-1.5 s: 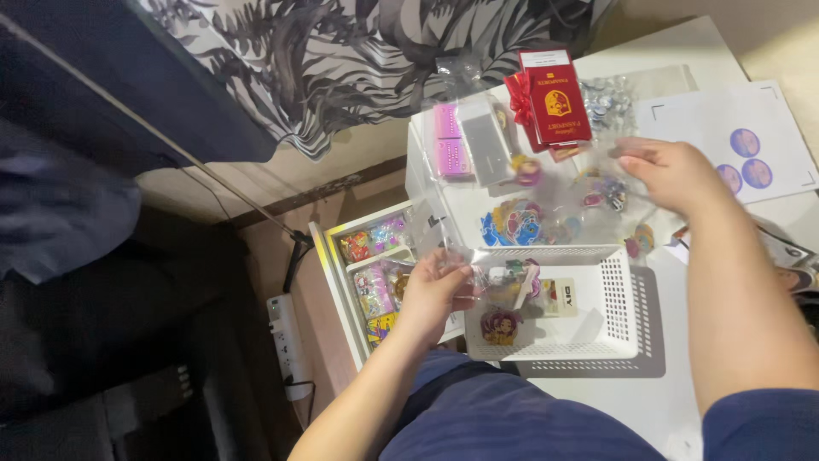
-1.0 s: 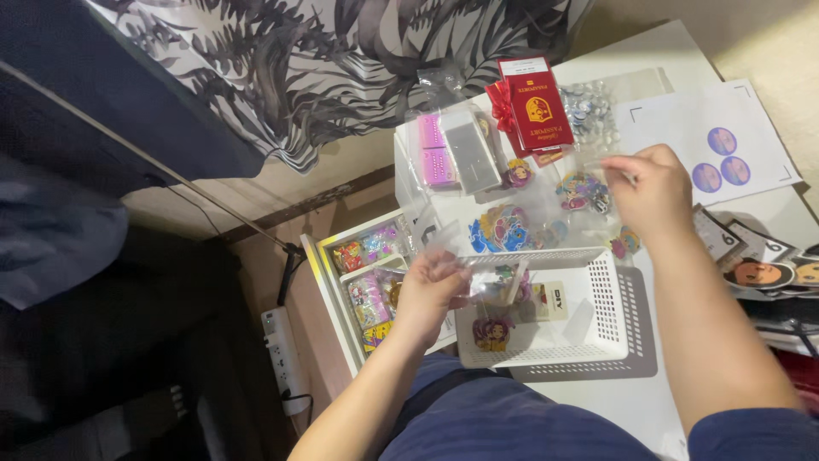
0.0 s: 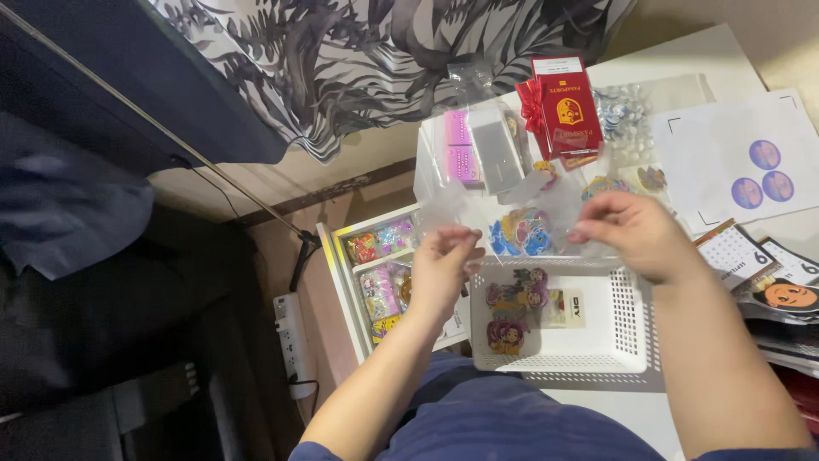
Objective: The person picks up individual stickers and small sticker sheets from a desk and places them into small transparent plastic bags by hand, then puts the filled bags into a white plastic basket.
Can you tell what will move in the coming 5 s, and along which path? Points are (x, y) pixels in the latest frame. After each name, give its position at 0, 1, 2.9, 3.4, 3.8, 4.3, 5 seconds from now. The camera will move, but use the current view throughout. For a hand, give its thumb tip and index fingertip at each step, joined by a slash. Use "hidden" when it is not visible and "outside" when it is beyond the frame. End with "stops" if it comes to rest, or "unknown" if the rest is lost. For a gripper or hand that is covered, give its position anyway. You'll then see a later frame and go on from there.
green and purple princess stickers: (530, 287) (530, 287) (528, 292) (554, 295) (566, 293) (570, 291) (565, 306)
small clear plastic bag: (444, 218) (432, 267) hidden (473, 315) (518, 314) (522, 317) (503, 357)
small clear plastic bag: (544, 211) (578, 167) hidden hidden hidden hidden hidden
left hand: (474, 243)/(467, 239) (439, 285)/(444, 286) outside (460, 338)/(462, 348) (505, 337)/(492, 335) (517, 341)/(493, 338) (488, 313)/(502, 335)
right hand: (580, 235)/(577, 229) (575, 200)/(600, 176) (539, 313)/(537, 285) (564, 303)/(570, 291) (584, 296)/(586, 284) (589, 297)/(595, 277) (582, 305)/(583, 286)

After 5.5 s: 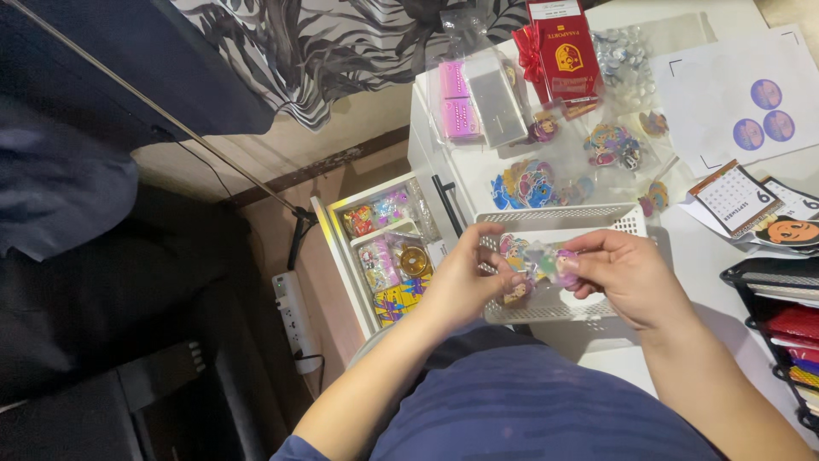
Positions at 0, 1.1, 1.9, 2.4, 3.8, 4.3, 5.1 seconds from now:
green and purple princess stickers: (554, 266) (554, 287) (553, 288) (556, 291) (581, 275) (572, 298) (585, 330)
small clear plastic bag: (522, 271) (539, 289) (541, 293) (539, 288) (555, 283) (558, 293) (542, 343)
left hand: (522, 287)/(507, 241) (529, 309)/(525, 270) (533, 307)/(524, 295) (531, 289)/(517, 282) (555, 299)/(534, 313) (570, 317)/(534, 308) (555, 346)/(556, 344)
right hand: (567, 269)/(566, 257) (559, 286)/(567, 279) (557, 287)/(561, 277) (559, 305)/(565, 285) (588, 275)/(592, 267) (578, 298)/(583, 290) (603, 347)/(614, 327)

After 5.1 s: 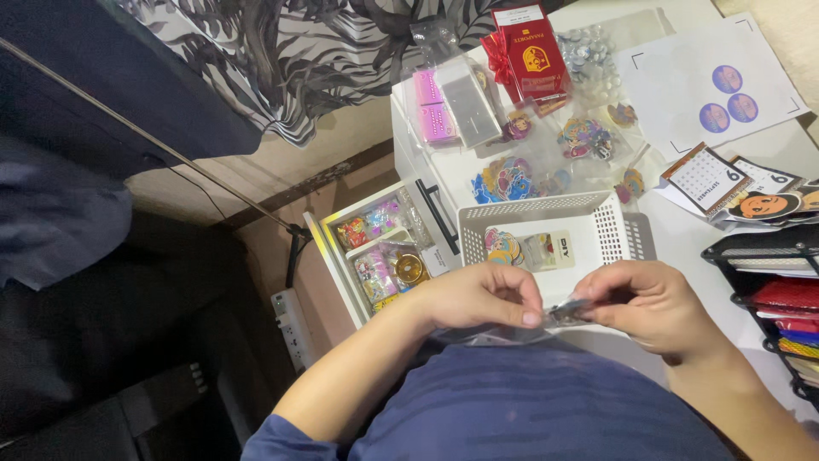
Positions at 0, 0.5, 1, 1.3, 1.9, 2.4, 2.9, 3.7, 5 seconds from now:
green and purple princess stickers: (564, 310) (563, 313) (558, 322) (550, 319) (556, 323) (560, 287) (549, 266) (554, 271) (583, 252)
small clear plastic bag: (525, 327) (528, 331) (545, 326) (545, 320) (550, 325) (558, 287) (557, 259) (563, 261) (599, 251)
left hand: (535, 327)/(536, 325) (536, 325)/(537, 319) (537, 338)/(539, 323) (537, 321)/(540, 318) (535, 327)/(535, 332) (541, 304)/(539, 294) (538, 275)/(538, 254) (534, 260)/(535, 262) (479, 242)/(477, 225)
right hand: (585, 326)/(593, 306) (589, 320)/(595, 297) (579, 328)/(574, 314) (585, 335)/(564, 330) (594, 374)/(581, 357) (588, 296)/(588, 277) (577, 271)/(567, 254) (597, 261)/(599, 246) (636, 241)/(639, 240)

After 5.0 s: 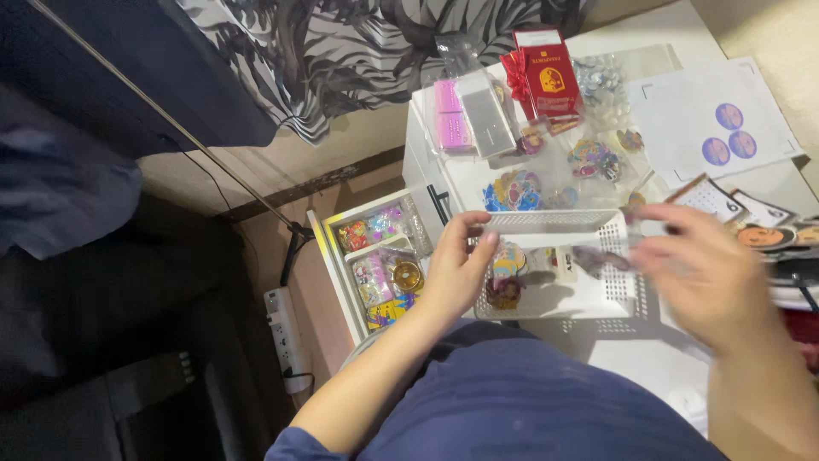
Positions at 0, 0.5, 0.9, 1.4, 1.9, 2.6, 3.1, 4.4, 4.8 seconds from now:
green and purple princess stickers: (596, 261) (602, 182) (603, 185) stops
small clear plastic bag: (612, 261) (613, 183) (610, 187) stops
small clear plastic bag: hidden hidden hidden hidden (520, 144) (489, 181) (452, 185) (390, 284) (376, 273)
small clear plastic bag: hidden hidden hidden hidden hidden hidden (520, 217) (586, 132) (597, 115)
left hand: (494, 245)/(491, 230) (435, 254)/(438, 248) (402, 280)/(404, 273) (397, 294)/(398, 286) (427, 270)/(426, 263) (490, 170)/(497, 186) (474, 195)/(470, 193) (373, 301)/(381, 295) (364, 296)/(367, 288)
right hand: (648, 255)/(651, 254) (663, 184)/(669, 182) (546, 174)/(544, 162) (488, 157)/(491, 155) (500, 162)/(505, 164) (495, 184)/(496, 182) (547, 219)/(550, 211) (534, 174)/(574, 173) (602, 155)/(606, 161)

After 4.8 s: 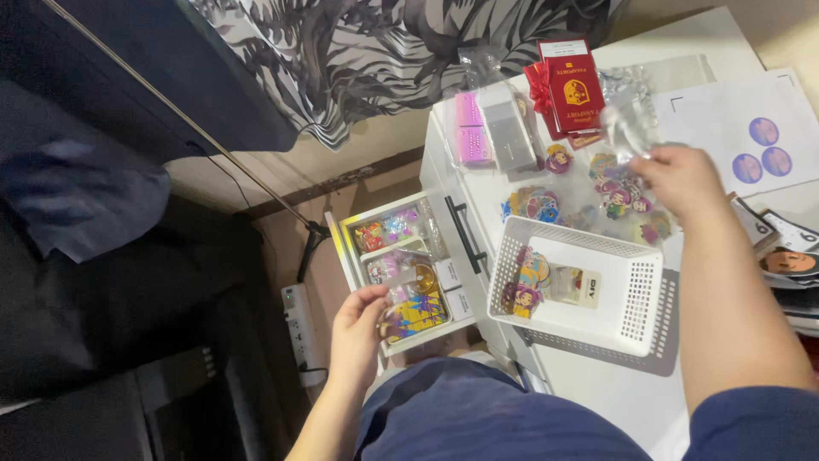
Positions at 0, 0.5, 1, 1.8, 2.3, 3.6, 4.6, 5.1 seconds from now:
purple and yellow princess sticker: (521, 298) (521, 298) (526, 301) (519, 303) (551, 294) (448, 367) (635, 202) (596, 141)
small clear plastic bag: (398, 287) (451, 298) (443, 319) (434, 319) (438, 320) (455, 347) (655, 187) (603, 141)
left hand: (386, 309)/(389, 301) (462, 322)/(455, 313) (452, 348)/(447, 345) (435, 350)/(431, 346) (454, 339)/(438, 324) (425, 392)/(409, 340) (491, 310)/(489, 297) (471, 308)/(469, 297)
right hand: (631, 171)/(635, 178) (578, 265)/(578, 259) (532, 319)/(527, 292) (528, 318)/(509, 294) (557, 309)/(549, 286) (449, 369)/(443, 359) (679, 185)/(673, 187) (661, 147)/(687, 143)

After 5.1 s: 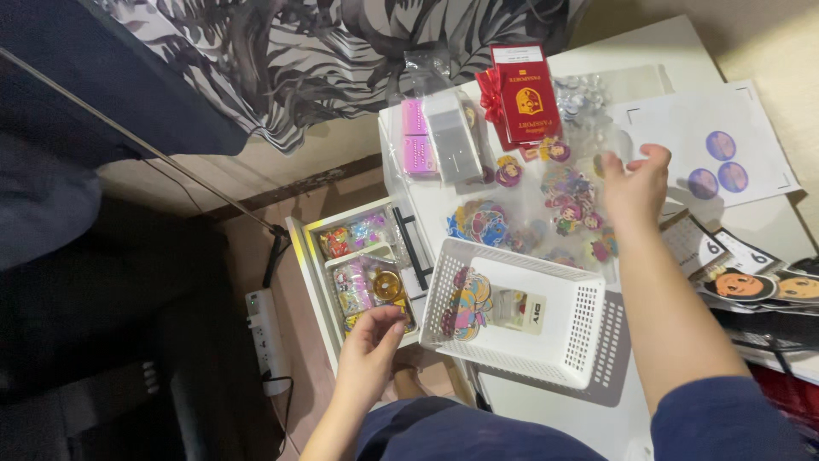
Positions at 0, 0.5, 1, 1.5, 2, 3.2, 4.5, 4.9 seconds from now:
pastel blue and yellow stickers: (471, 302) (471, 302) (471, 302) (471, 302) (469, 306) (470, 306) (495, 310) (519, 308)
small clear plastic bag: hidden (537, 217) (494, 275) (376, 320) (344, 323) (330, 327) (346, 330) (412, 322)
left hand: (401, 332)/(401, 320) (401, 310)/(400, 294) (481, 326)/(469, 288) (396, 330)/(392, 324) (352, 338)/(349, 325) (339, 353)/(335, 331) (357, 351)/(351, 331) (423, 348)/(422, 330)
right hand: (605, 162)/(632, 158) (552, 229)/(555, 228) (529, 286)/(520, 288) (523, 298)/(520, 287) (461, 327)/(466, 293) (471, 322)/(466, 294) (490, 334)/(492, 319) (509, 331)/(509, 290)

